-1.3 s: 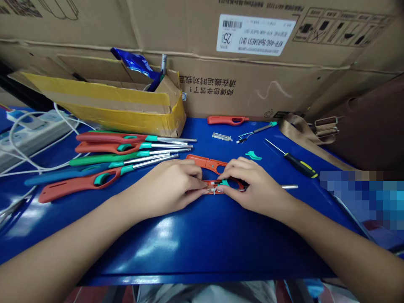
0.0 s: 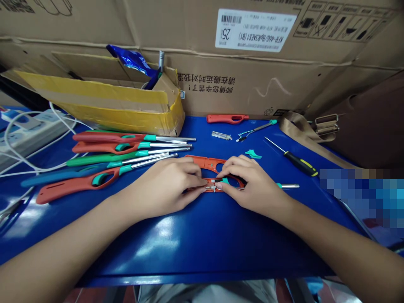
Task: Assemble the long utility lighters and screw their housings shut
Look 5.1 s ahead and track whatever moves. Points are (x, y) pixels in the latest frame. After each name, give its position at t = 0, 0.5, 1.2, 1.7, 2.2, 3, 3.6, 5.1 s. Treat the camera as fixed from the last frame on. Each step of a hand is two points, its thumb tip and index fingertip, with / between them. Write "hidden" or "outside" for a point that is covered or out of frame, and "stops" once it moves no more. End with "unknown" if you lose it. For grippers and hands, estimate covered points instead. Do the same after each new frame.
orange lighter housing cover: (206, 162) (209, 160) (218, 167) (215, 180) (213, 183) (215, 185) (215, 177) (218, 166)
orange lighter body with metal nozzle: (215, 186) (217, 184) (218, 185) (217, 189) (216, 190) (216, 192) (217, 182) (220, 171)
left hand: (205, 189)/(208, 189) (203, 188)/(209, 185) (202, 175)/(206, 165) (196, 187)/(202, 175) (193, 188)/(200, 180) (196, 192)/(201, 184) (207, 185)/(207, 178) (197, 170)/(200, 164)
right hand: (220, 183)/(218, 182) (237, 165)/(223, 165) (235, 159)/(237, 163) (229, 189)/(223, 175) (227, 190)/(223, 181) (227, 194)/(226, 182) (231, 184)/(224, 183) (242, 172)/(256, 177)

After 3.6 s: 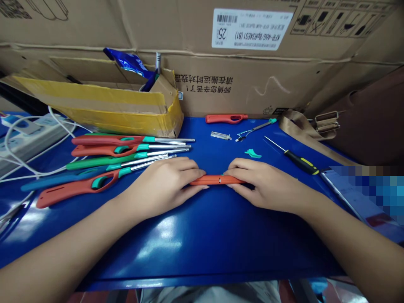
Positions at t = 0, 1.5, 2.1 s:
orange lighter housing cover: (215, 178) (217, 166) (218, 178)
orange lighter body with metal nozzle: (216, 183) (219, 171) (220, 183)
left hand: (206, 186)/(206, 179) (195, 171)/(199, 165) (218, 193)/(219, 180)
right hand: (230, 185)/(224, 184) (241, 172)/(256, 177) (235, 181)/(225, 167)

